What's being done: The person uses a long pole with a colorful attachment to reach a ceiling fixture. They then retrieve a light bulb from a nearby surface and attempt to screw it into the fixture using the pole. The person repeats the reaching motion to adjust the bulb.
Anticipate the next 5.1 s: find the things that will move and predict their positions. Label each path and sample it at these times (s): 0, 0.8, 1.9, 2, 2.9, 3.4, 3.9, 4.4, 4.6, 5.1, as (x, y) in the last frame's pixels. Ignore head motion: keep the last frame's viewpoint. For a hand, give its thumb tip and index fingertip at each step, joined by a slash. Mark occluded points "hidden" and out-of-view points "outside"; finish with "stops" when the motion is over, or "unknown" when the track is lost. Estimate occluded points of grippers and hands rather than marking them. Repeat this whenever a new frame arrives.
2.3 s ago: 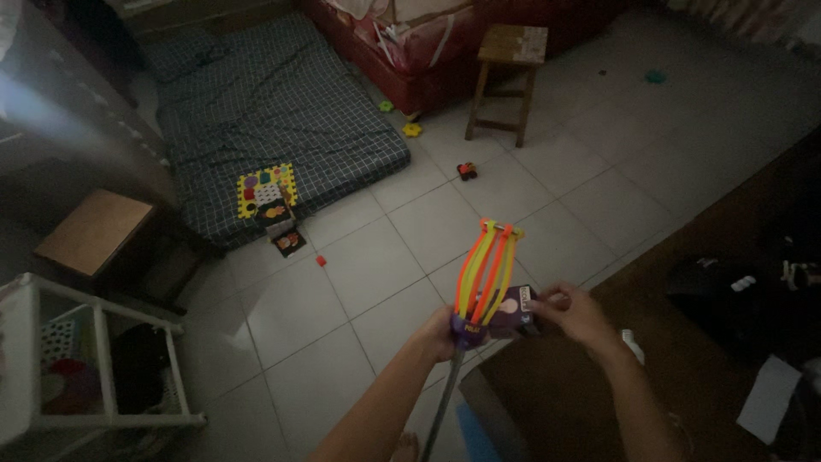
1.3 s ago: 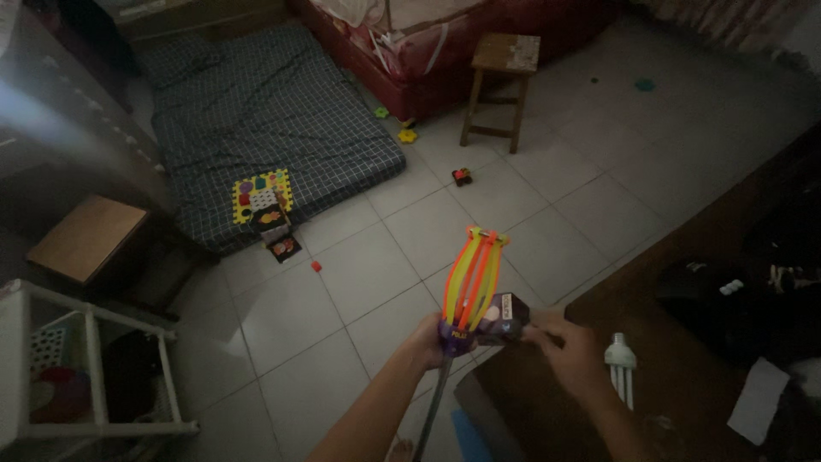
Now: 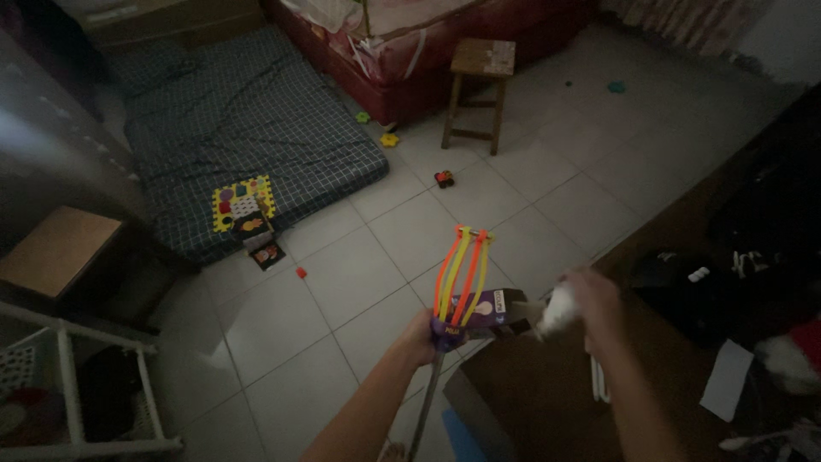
long pole with orange and yellow bulb gripper: (448, 331) (450, 323) (435, 341) (426, 341) (384, 309) (376, 292) (377, 280) (372, 274) stops
white LED light bulb: (558, 311) (622, 317) (523, 211) (501, 198) (400, 189) (391, 186) (386, 173) (383, 169) stops
purple light bulb box: (495, 313) (602, 269) (637, 330) (637, 330) hidden hidden hidden hidden hidden hidden
left hand: (449, 304)/(464, 312) (436, 283)/(459, 297) (430, 294)/(449, 303) (418, 292)/(442, 302) (368, 263)/(397, 277) (363, 246)/(388, 268) (360, 237)/(392, 252) (356, 229)/(388, 243) stops
right hand: (566, 286)/(559, 280) (617, 281)/(626, 293) (543, 209)/(538, 210) (518, 197)/(506, 202) (404, 188)/(400, 192) (386, 180)/(392, 185) (375, 166)/(385, 168) (379, 170)/(386, 168) (392, 151)/(385, 172) (382, 161)/(384, 168)

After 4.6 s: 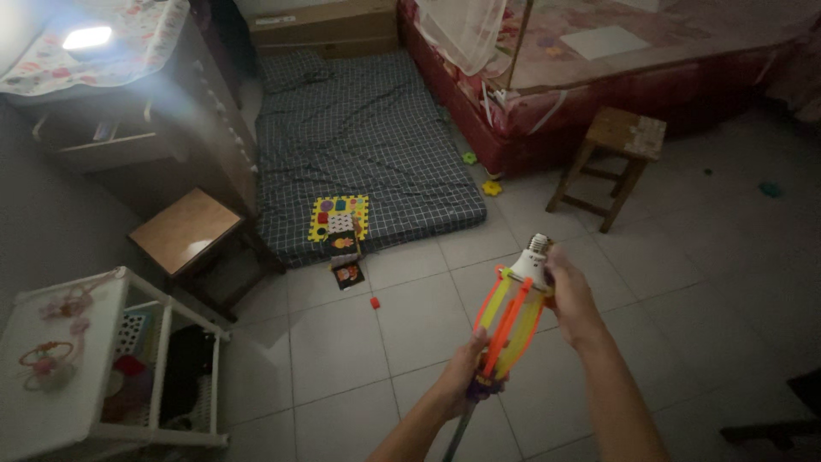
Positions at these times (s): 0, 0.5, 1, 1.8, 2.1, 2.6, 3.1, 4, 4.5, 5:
long pole with orange and yellow bulb gripper: (485, 382) (483, 379) (483, 377) (509, 196) (534, 134) (589, 8) outside outside outside outside
white LED light bulb: (530, 263) (529, 259) (531, 256) (562, 56) outside hidden hidden outside outside outside
left hand: (479, 324)/(506, 348) (479, 322)/(506, 345) (477, 319)/(508, 338) (513, 124)/(529, 158) (512, 117)/(512, 155) (551, 53)/(566, 90) outside outside outside outside
right hand: (553, 250)/(530, 264) (538, 258)/(531, 260) (556, 253)/(541, 249) (494, 237)/(465, 250) (542, 136)/(515, 155) outside outside outside outside outside

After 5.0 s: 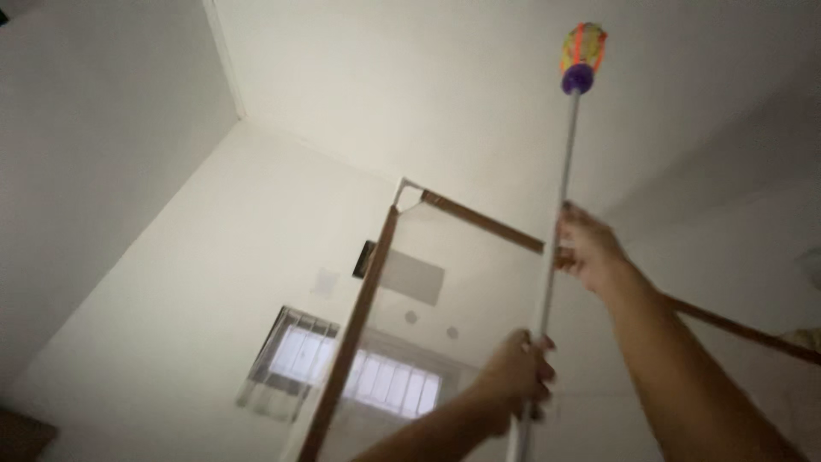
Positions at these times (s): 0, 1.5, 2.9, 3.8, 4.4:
long pole with orange and yellow bulb gripper: (557, 231) (569, 185) (544, 168) (547, 173) (571, 163)
white LED light bulb: (585, 42) (585, 0) outside outside hidden
left hand: (549, 354)/(550, 356) (568, 248)/(569, 259) (539, 197)/(543, 195) (549, 193)/(544, 192) (564, 229)/(559, 241)
right hand: (563, 216)/(560, 214) (578, 197)/(573, 186) (546, 192)/(537, 208) (538, 212)/(549, 209) (572, 181)/(564, 183)

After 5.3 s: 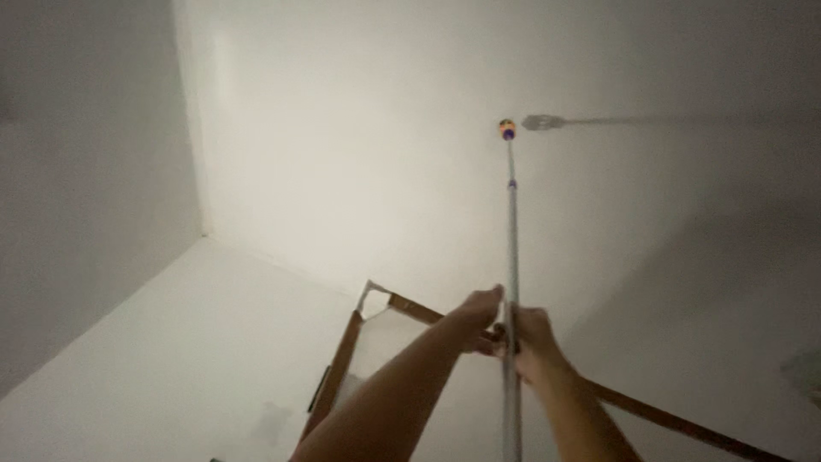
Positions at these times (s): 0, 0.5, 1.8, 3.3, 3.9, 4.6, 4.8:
long pole with orange and yellow bulb gripper: (513, 276) (531, 275) (513, 260) (516, 268) (516, 263) (515, 260) (518, 255)
left hand: (501, 286)/(498, 309) (533, 307)/(517, 307) (508, 300)/(505, 305) (512, 295)/(510, 300) (512, 292)/(510, 297) (513, 292)/(510, 296) (505, 288)/(513, 299)
right hand: (506, 303)/(496, 318) (530, 293)/(522, 296) (519, 292)/(520, 297) (515, 303)/(508, 315) (512, 306)/(507, 313) (507, 303)/(505, 306) (524, 287)/(513, 305)

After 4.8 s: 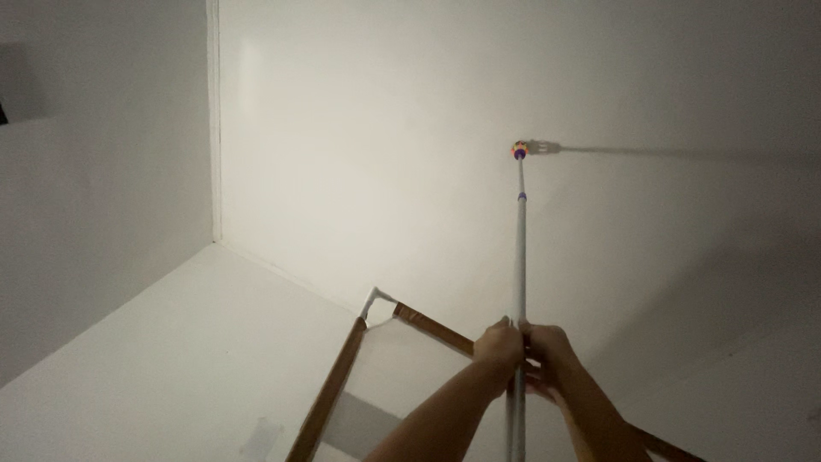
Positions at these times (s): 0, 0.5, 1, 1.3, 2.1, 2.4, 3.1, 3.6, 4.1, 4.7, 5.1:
left hand: (507, 322)/(515, 333) (516, 337)/(505, 331) (517, 345)/(499, 335) (522, 347)/(503, 341) (518, 344)/(497, 338) (524, 348)/(495, 343) (528, 349)/(503, 345) (532, 358)/(499, 348) (530, 367)/(497, 356) (540, 363)/(508, 352) (532, 341)/(505, 337)
right hand: (527, 322)/(516, 339) (521, 320)/(515, 334) (529, 326)/(529, 328) (524, 324)/(524, 328) (520, 320)/(520, 326) (514, 328)/(524, 327) (522, 324)/(524, 326) (528, 333)/(525, 335) (527, 333)/(527, 337) (539, 329)/(532, 330) (522, 325)/(532, 320)

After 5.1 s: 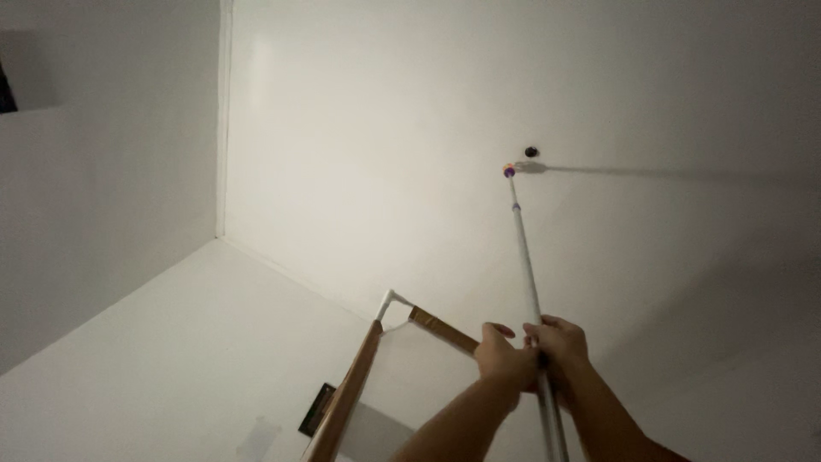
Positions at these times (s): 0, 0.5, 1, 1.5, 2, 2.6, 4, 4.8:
long pole with orange and yellow bulb gripper: (532, 298) (525, 305) (534, 298) (531, 303) (533, 302) (532, 305) (543, 295) (549, 302)
left hand: (540, 343)/(512, 338) (540, 398)/(537, 402) (536, 441)/(541, 431) (548, 403)/(545, 397) (550, 403)/(543, 392) (550, 391)/(545, 395) (554, 365)/(555, 371) (564, 364)/(564, 367)
right hand: (530, 327)/(540, 321) (518, 346)/(533, 342) (527, 346)/(538, 345) (535, 352)/(529, 359) (539, 348)/(530, 353) (536, 343)/(529, 349) (544, 322)/(536, 327) (551, 320)/(544, 328)

